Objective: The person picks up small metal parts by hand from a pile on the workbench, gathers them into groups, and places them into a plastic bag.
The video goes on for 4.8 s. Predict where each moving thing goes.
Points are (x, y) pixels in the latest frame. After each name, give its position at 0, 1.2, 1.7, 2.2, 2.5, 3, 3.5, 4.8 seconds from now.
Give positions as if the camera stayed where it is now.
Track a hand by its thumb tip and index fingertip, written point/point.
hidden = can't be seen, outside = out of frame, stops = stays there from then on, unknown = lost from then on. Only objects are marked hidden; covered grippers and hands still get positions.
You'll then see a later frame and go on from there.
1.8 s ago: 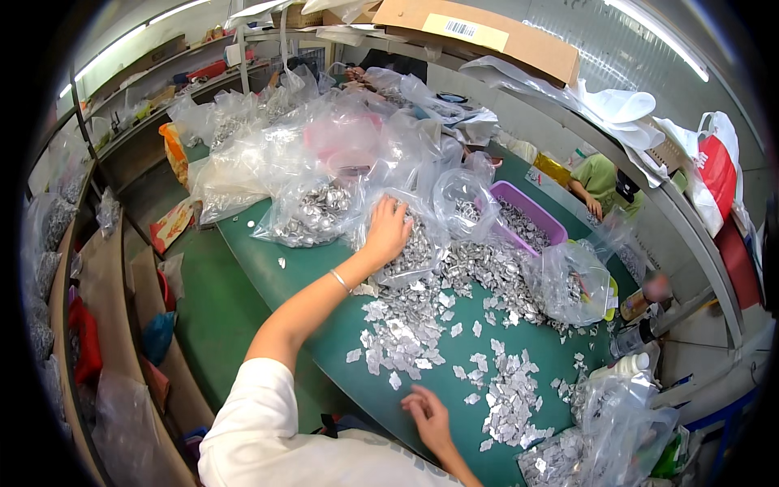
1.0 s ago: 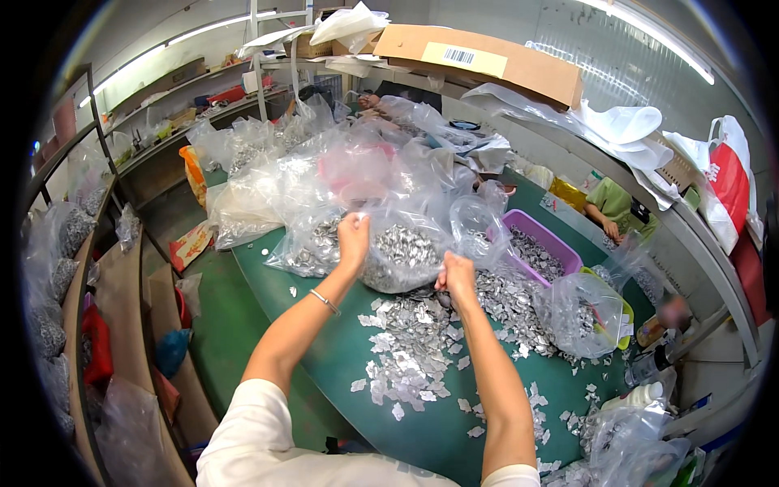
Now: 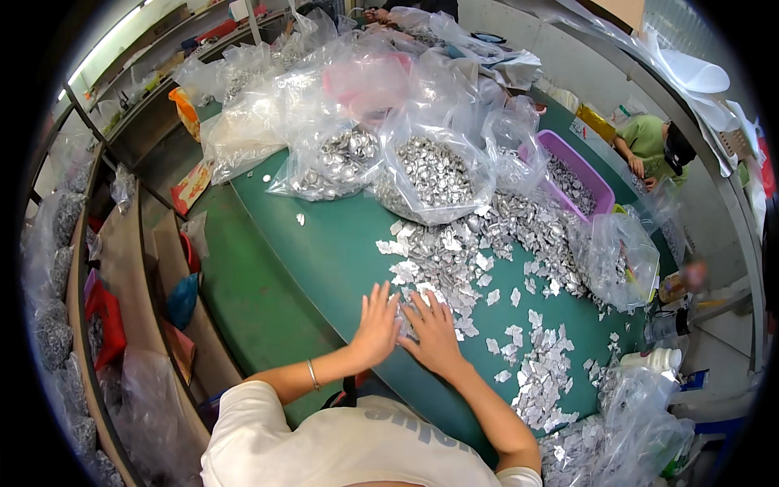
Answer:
left hand: (395, 322)/(397, 293) (465, 356)/(485, 342) outside outside (309, 387)/(302, 373) (317, 427)/(313, 424) (335, 388)/(335, 391) (466, 339)/(479, 328)
right hand: (403, 334)/(408, 308) (474, 376)/(508, 360) (449, 382)/(456, 367) (417, 453)/(413, 439) (471, 434)/(466, 427) (472, 386)/(480, 363) (506, 401)/(515, 386) (507, 381)/(525, 375)

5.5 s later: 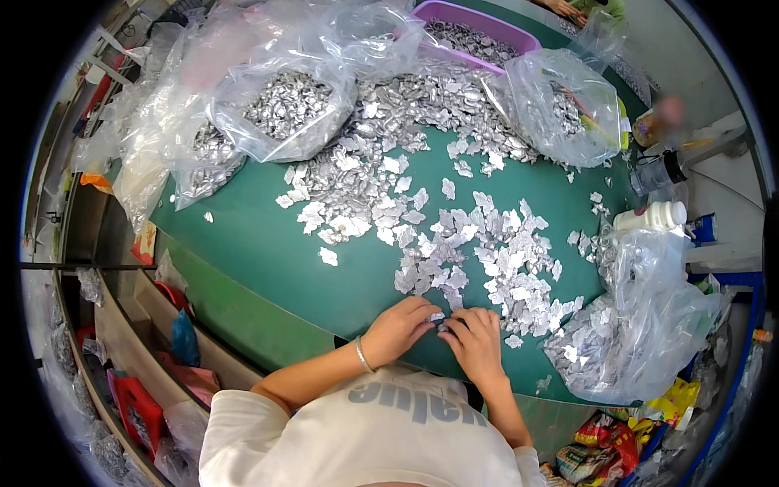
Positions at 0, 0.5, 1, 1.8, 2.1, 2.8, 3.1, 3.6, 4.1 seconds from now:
bunch of small silver metal parts: hidden (441, 331) (441, 331) (452, 334) stops
left hand: (429, 327)/(437, 311) (413, 284)/(418, 261) (411, 277)/(420, 267) (447, 359)/(467, 347) (445, 357)/(461, 338) (441, 334)/(447, 321) (440, 330)/(444, 322) (418, 267)/(429, 258) (483, 246)/(484, 237)
right hand: (449, 330)/(453, 321) (495, 294)/(496, 285) (467, 316)/(475, 305) (522, 301)/(530, 285) (494, 303)/(506, 281) (524, 269)/(530, 268) (508, 300)/(514, 301) (542, 251)/(548, 250) (502, 302)/(507, 297)

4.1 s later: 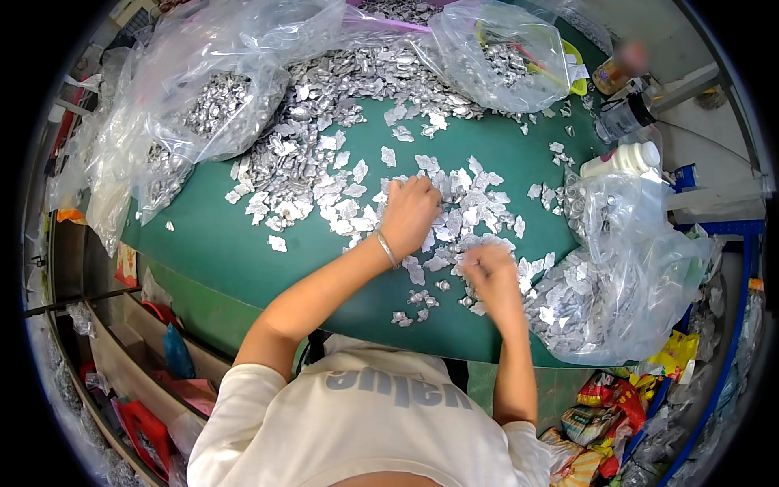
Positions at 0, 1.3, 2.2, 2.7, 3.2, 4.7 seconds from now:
left hand: (437, 211)/(437, 201) (430, 323)/(443, 311) (443, 334)/(457, 324) (428, 330)/(436, 316) (446, 259)/(455, 240) (447, 202)/(456, 191)
right hand: (464, 267)/(468, 260) (467, 302)/(473, 294) (494, 298)/(503, 290) (482, 296)/(489, 289) (444, 303)/(450, 295) (497, 210)/(498, 202)

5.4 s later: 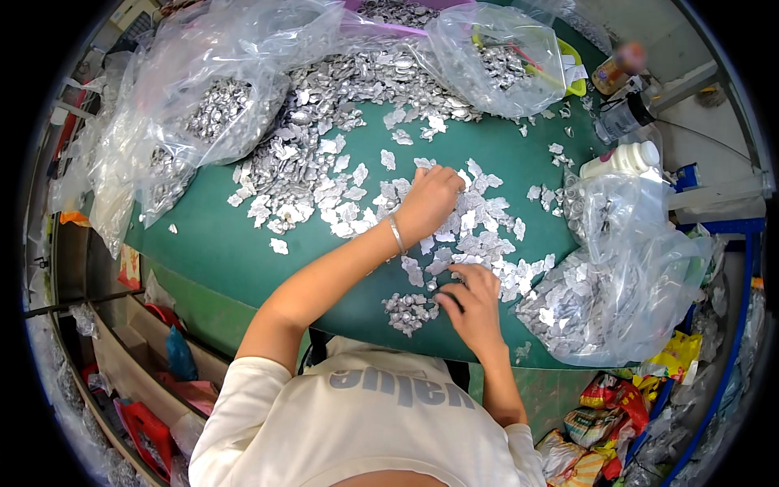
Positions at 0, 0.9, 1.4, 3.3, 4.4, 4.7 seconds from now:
left hand: (452, 196)/(460, 189) (397, 234)/(408, 213) (362, 220)/(364, 208) (404, 315)/(418, 296) (377, 234)/(388, 226) (398, 297)/(407, 289)
right hand: (446, 293)/(449, 287) (423, 268)/(421, 249) (442, 220)/(442, 202) (443, 305)/(443, 283) (439, 278)/(441, 261) (443, 300)/(446, 281)

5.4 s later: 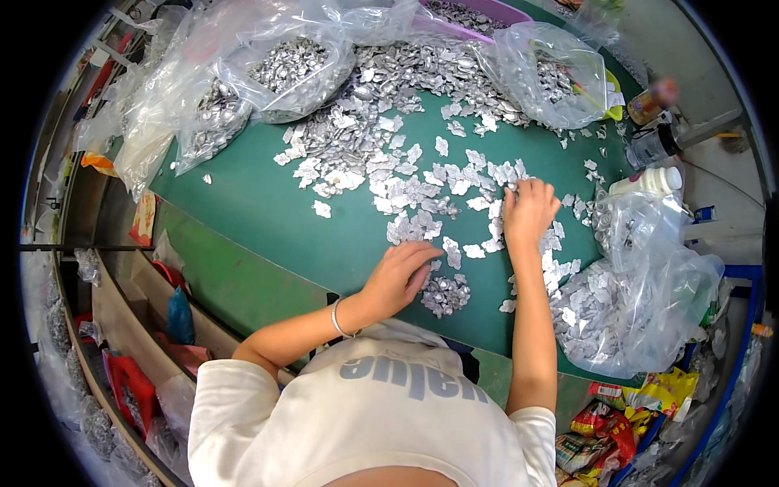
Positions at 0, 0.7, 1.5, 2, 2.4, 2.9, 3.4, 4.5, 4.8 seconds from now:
bunch of small silver metal parts: (446, 295) (435, 292) (415, 315) (391, 323) (369, 325) (278, 102) hidden hidden hidden
left hand: (423, 271)/(438, 257) (417, 319)/(428, 311) (409, 302)/(433, 318) (405, 306)/(417, 319) (383, 309)/(389, 318) (270, 85)/(279, 80) (286, 80)/(291, 70) (267, 64)/(262, 46) (419, 214)/(435, 184)
right hand: (508, 193)/(518, 187) (446, 302)/(453, 273) (407, 328)/(405, 302) (395, 352)/(381, 344) (414, 321)/(404, 319) (419, 303)/(412, 297) (424, 287)/(416, 283) (418, 286)/(410, 282) (473, 231)/(490, 208)

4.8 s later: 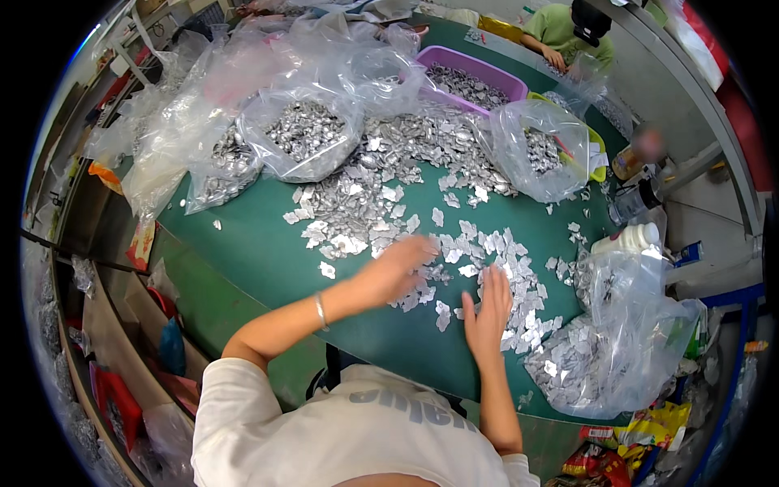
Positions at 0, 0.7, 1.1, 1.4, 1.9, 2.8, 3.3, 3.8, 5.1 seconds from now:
small handful of silver metal parts: hidden hidden hidden hidden (420, 291) (450, 314) (454, 333) (430, 327) (382, 238)
left hand: (418, 279)/(434, 253) (402, 302)/(417, 288) (414, 287)/(426, 278) (421, 295)/(431, 284) (423, 291)/(436, 281) (443, 301)/(461, 306) (457, 314)/(471, 320) (426, 334)/(439, 306) (374, 214)/(395, 204)
right hand: (465, 295)/(481, 274) (444, 317)/(451, 302) (442, 322)/(451, 310) (437, 326)/(449, 313) (457, 319)/(468, 311) (529, 287)/(539, 283) (478, 325)/(487, 311) (445, 339)/(472, 310) (468, 340)/(480, 324)

